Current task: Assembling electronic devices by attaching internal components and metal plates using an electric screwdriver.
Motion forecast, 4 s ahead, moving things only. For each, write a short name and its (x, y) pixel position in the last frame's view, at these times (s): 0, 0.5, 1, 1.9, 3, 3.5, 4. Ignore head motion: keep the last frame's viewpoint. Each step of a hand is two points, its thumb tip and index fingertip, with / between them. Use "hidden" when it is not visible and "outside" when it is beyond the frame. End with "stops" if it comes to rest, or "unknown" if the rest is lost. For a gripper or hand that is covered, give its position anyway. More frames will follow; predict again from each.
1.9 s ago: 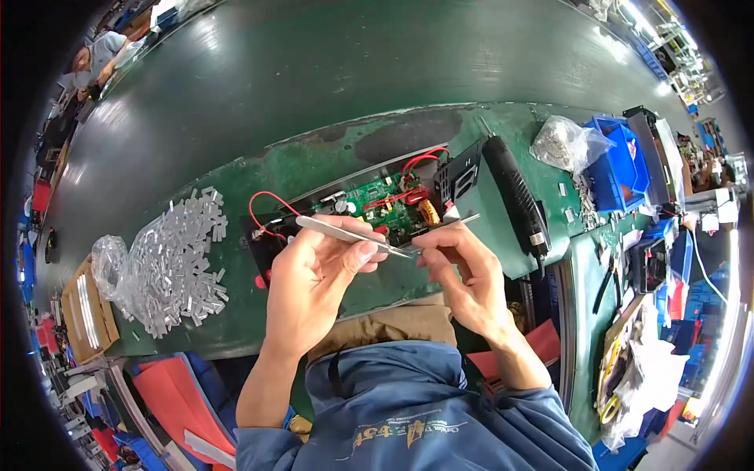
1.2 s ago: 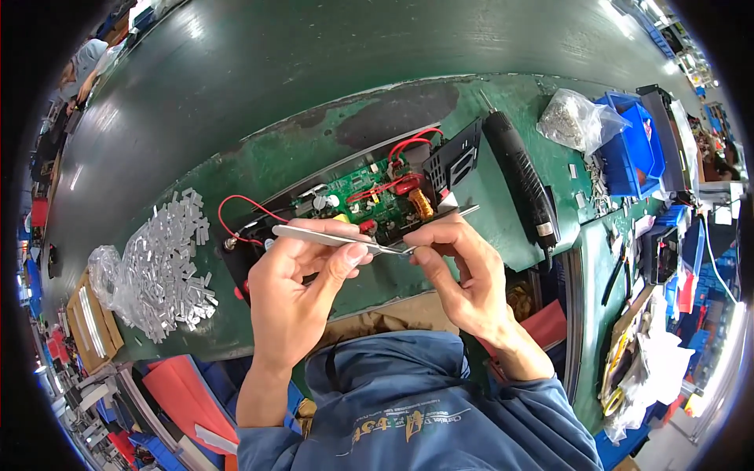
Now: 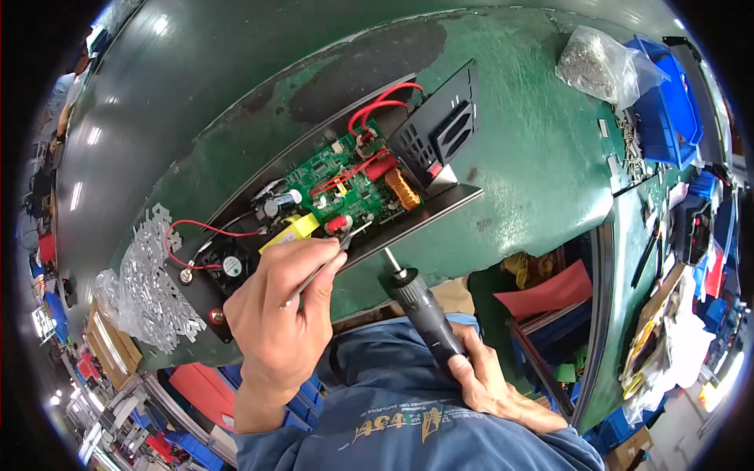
metal tweezers: (322, 268) (322, 270) (319, 283) (363, 305) (283, 151) hidden hidden
black electric screwdriver: (429, 320) (426, 320) (427, 325) (427, 331) (568, 197) (559, 179) (559, 179)
left hand: (334, 259)/(323, 247) (335, 261)/(324, 247) (338, 275)/(325, 255) (343, 282)/(358, 241) (291, 148)/(257, 196) (326, 262)/(367, 279) (303, 263)/(369, 266)
right hand: (441, 361)/(442, 326) (456, 351)/(441, 323) (463, 355)/(430, 347) (474, 349)/(426, 354) (565, 262)/(582, 223) (466, 287)/(449, 287) (626, 105)/(632, 92)

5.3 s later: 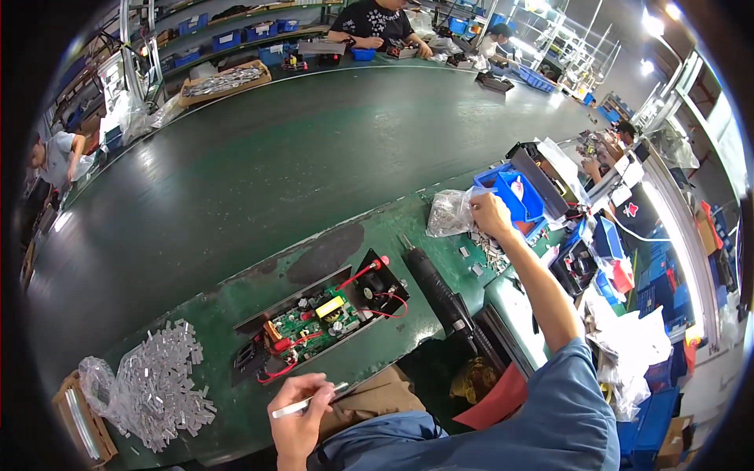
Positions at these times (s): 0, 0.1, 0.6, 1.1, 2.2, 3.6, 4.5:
metal tweezers: (306, 403) (306, 395) (301, 381) (316, 357) (300, 357) (289, 334) (191, 406)
black electric screwdriver: (437, 292) (437, 292) (437, 292) (437, 292) (437, 292) (418, 278) hidden
left hand: (316, 386)/(319, 378) (322, 389)/(310, 371) (316, 379)/(307, 368) (333, 359)/(323, 348) (319, 356)/(311, 349) (301, 327)/(294, 316) (197, 400)/(194, 395)
right hand: (468, 211)/(466, 210) (469, 206)/(468, 204) (479, 207)/(476, 203) (379, 354)/(376, 342) (411, 334)/(414, 320) (442, 300)/(445, 278) (202, 331)/(202, 321)

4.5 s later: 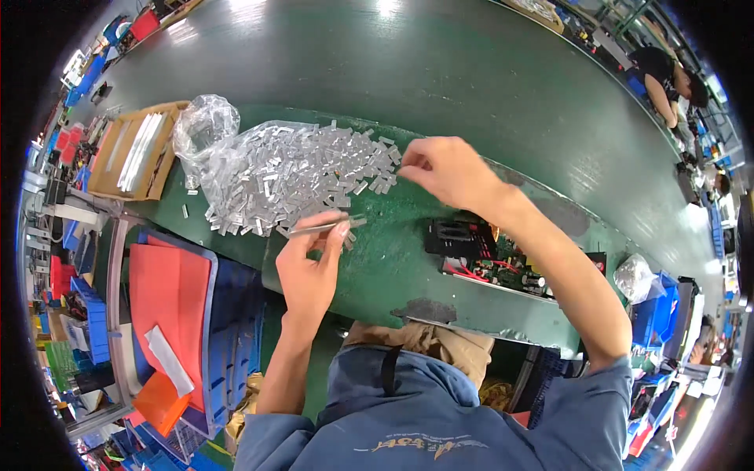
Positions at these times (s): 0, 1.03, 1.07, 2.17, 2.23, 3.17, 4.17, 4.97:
metal tweezers: (320, 227) (482, 267) (486, 268) (513, 302) (513, 301) (514, 292) (528, 303) (510, 329)
black electric screwdriver: hidden (614, 310) (614, 310) (564, 353) (552, 365) (504, 364) (496, 367) (497, 370)
small metal plate: hidden (527, 291) (528, 292) (542, 292) stops
left hand: (337, 227)/(334, 219) (499, 281)/(493, 260) (502, 281)/(496, 261) (518, 299)/(529, 288) (519, 297)/(529, 288) (519, 295)/(529, 284) (519, 302)/(535, 287) (500, 308)/(516, 297)
right hand: (407, 173)/(411, 164) (540, 294)/(535, 284) (540, 294)/(535, 285) (528, 388)/(547, 375) (510, 405)/(523, 391) (503, 396)/(478, 385) (469, 410)/(464, 398) (501, 388)/(453, 387)

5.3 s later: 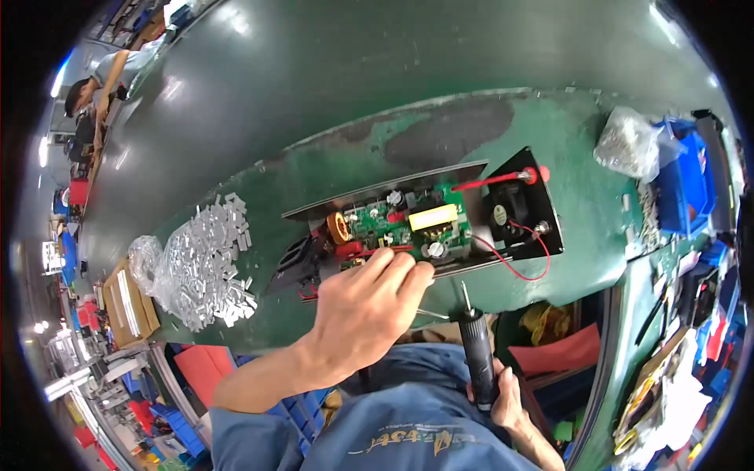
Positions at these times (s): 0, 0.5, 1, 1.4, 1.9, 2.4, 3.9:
metal tweezers: (424, 313) (381, 200) (329, 73) (338, 127) (271, 26) outside (456, 201)
black electric screwdriver: (477, 356) (512, 327) (518, 319) (519, 322) (523, 314) (566, 269) (603, 211)
open power inverter with circuit board: (410, 226) outside (351, 2) (356, 28) (342, 6) (276, 21) (147, 117)
left hand: (420, 285)/(417, 273) (302, 17)/outside (317, 49)/(331, 29) (327, 89)/(344, 64) (315, 10)/outside outside (464, 182)/(469, 174)
right hand: (509, 371)/(466, 364) (541, 351)/(510, 332) (543, 339)/(507, 329) (539, 340)/(507, 333) (540, 338)/(510, 330) (557, 314)/(573, 293) (712, 200)/(723, 193)

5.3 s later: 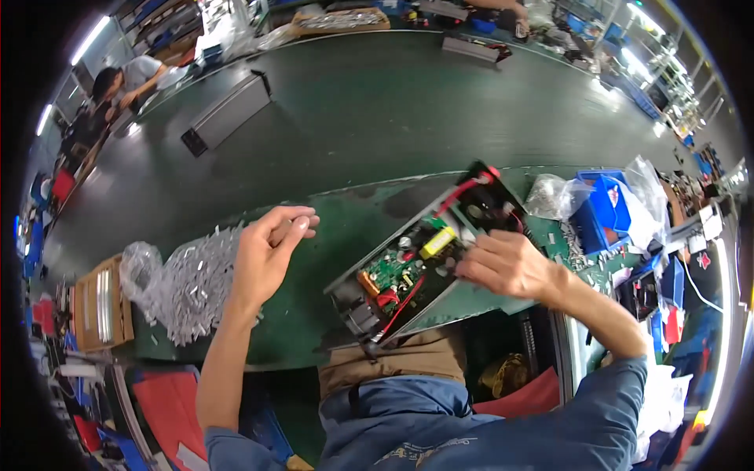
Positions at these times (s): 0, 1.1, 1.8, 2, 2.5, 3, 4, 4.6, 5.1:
metal tweezers: (286, 228) hidden hidden hidden hidden (253, 342) (358, 279) stops
open power inverter with circuit board: (422, 259) (395, 249) (389, 255) stops
left hand: (300, 220)/(305, 212) (410, 286)/(388, 276) (364, 347)/(359, 330) (305, 349)/(324, 338) (276, 343)/(316, 339) (250, 331)/(261, 327) (378, 282)/(369, 269) stops
right hand: (467, 272)/(465, 266) (464, 262)/(476, 225) (271, 255)/(267, 252) (272, 261)/(265, 257) (267, 277)/(262, 271) (261, 249)/(261, 242) (412, 294)/(417, 273) stops

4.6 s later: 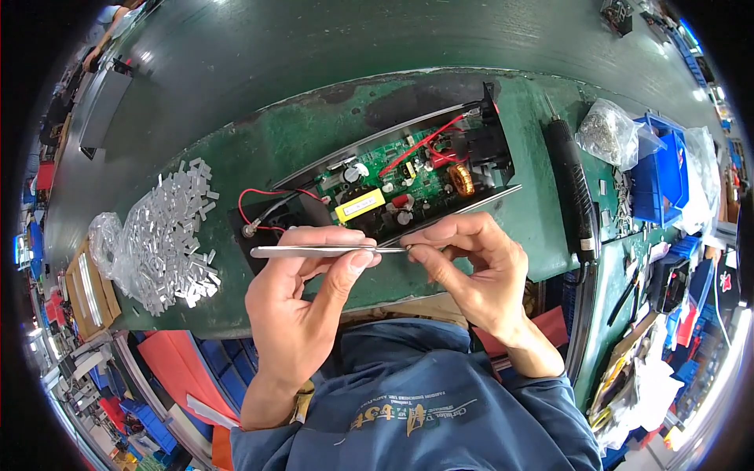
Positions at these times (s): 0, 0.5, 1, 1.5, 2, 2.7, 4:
metal tweezers: (325, 251) (324, 253) (328, 256) (336, 261) (332, 259) (331, 265) (338, 273)
black electric screwdriver: (573, 186) (573, 186) (570, 186) (540, 271) (419, 330) stops
small metal plate: (406, 248) (402, 249) (369, 235) (368, 230) (370, 232) (369, 232) hidden
right hand: (414, 256)/(426, 226) (412, 258)/(424, 228) (561, 221)/(581, 203) (517, 325)/(533, 296) (435, 367)/(428, 343) (456, 346)/(412, 352) (452, 348)/(411, 356)

